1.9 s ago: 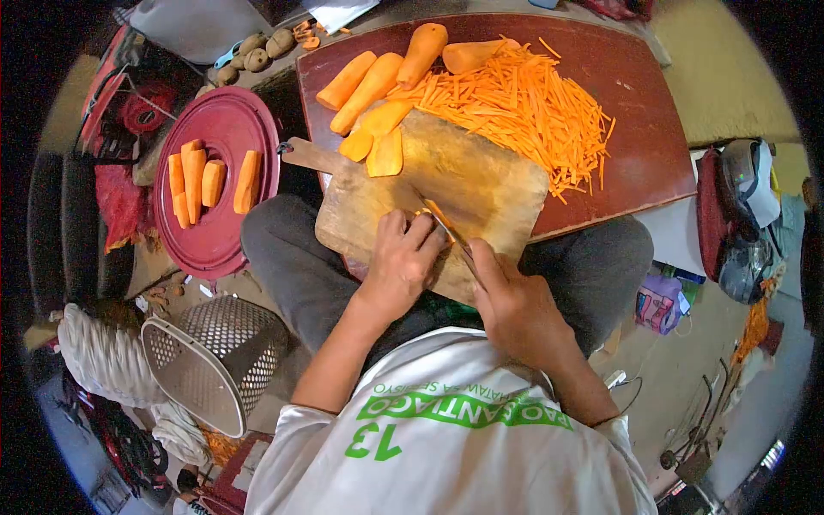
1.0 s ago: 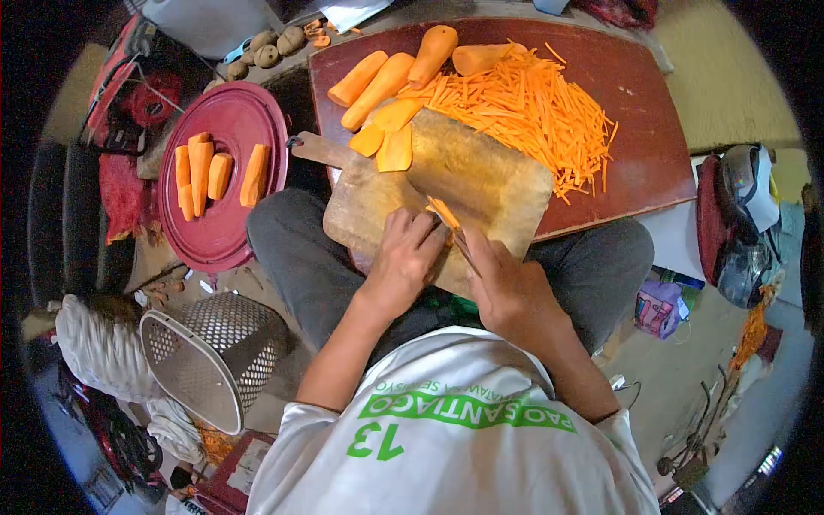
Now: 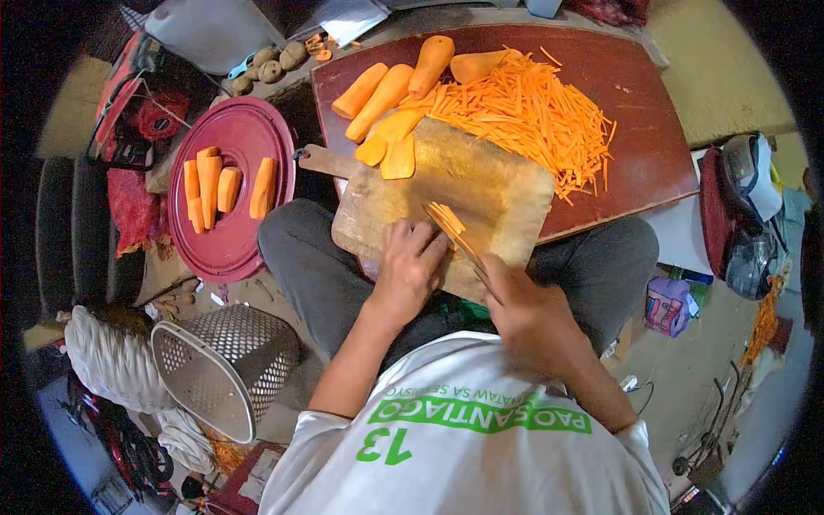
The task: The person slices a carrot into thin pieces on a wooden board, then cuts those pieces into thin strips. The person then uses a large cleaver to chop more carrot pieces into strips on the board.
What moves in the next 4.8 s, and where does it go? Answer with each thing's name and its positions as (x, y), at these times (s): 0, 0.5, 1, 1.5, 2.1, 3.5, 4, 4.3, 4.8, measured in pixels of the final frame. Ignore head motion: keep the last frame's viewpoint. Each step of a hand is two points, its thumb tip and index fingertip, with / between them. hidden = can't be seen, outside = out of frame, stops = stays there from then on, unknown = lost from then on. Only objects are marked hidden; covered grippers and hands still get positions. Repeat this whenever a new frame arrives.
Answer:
cleaver knife: (457, 243) (468, 255) (471, 258) (466, 255) (461, 253) (438, 231) (439, 234) (436, 233) (449, 226)
left hand: (437, 265)/(449, 236) (435, 261)/(442, 237) (436, 257)/(441, 237) (438, 257)/(439, 234) (434, 263)/(434, 236) (435, 270)/(432, 241) (432, 268)/(429, 239) (432, 267)/(430, 241) (435, 248)/(431, 234)
right hand: (492, 305)/(486, 259) (500, 311)/(493, 270) (504, 321)/(502, 271) (502, 318)/(498, 275) (482, 300)/(476, 255) (471, 280)/(463, 236) (467, 279)/(461, 231) (471, 290)/(465, 242) (484, 275)/(481, 230)

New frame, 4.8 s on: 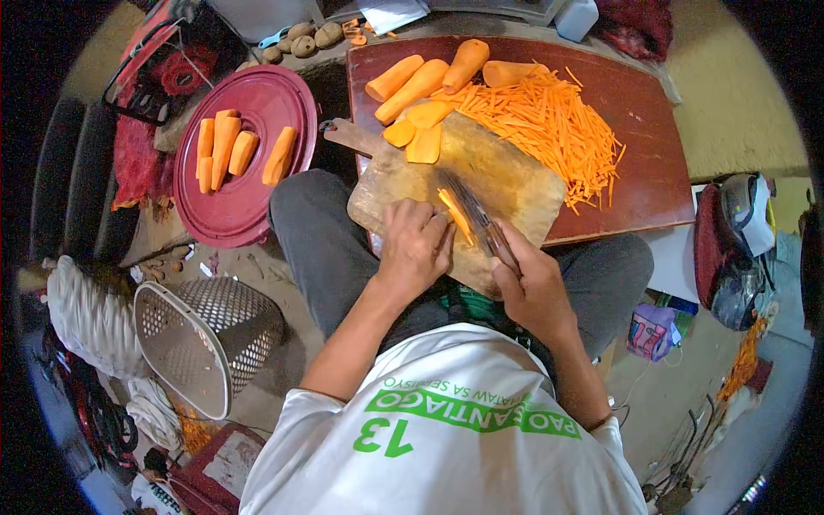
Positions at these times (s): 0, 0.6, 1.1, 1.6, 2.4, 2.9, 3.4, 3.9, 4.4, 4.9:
cleaver knife: (470, 211) (478, 226) (506, 170) (540, 135) (548, 174) (516, 207) (512, 205) (521, 207) (516, 211) (495, 230)
flat carrot slice: (429, 113) (429, 113) (429, 113) (429, 113) (429, 113) (429, 113) (434, 113) (470, 182) (473, 190) (471, 203)
left hand: (450, 233)/(449, 218) (438, 215)/(431, 211) (440, 214)/(437, 202) (471, 197)/(465, 185) (523, 121)/(528, 90) (425, 162)/(408, 134) (439, 127)/(431, 102) (483, 204)/(468, 177) (479, 217)/(469, 188) (476, 233)/(473, 215)
right hand: (498, 261)/(500, 218) (508, 284)/(511, 237) (548, 217)/(545, 182) (576, 201)/(572, 162) (566, 223)/(553, 190) (543, 268)/(548, 229) (536, 267)/(542, 227) (545, 257)/(547, 223) (532, 254)/(531, 218) (511, 308)/(519, 262)

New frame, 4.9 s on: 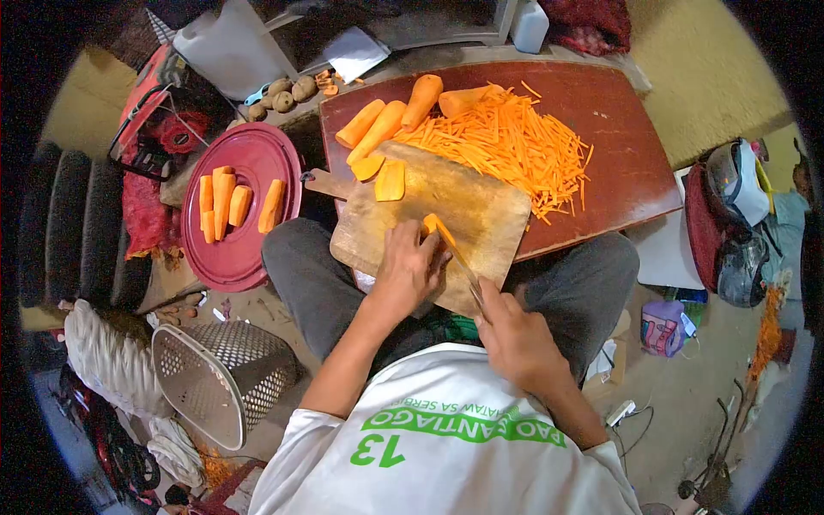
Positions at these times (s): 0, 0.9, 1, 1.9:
flat carrot slice: (435, 230) (438, 242) (437, 241) (449, 254)
left hand: (443, 257)/(438, 241) (427, 262)/(436, 235) (428, 261)/(436, 236) (440, 283)/(447, 255)
right hand: (480, 323)/(483, 278) (472, 300)/(473, 263) (475, 307)/(475, 270) (474, 309)/(471, 271)

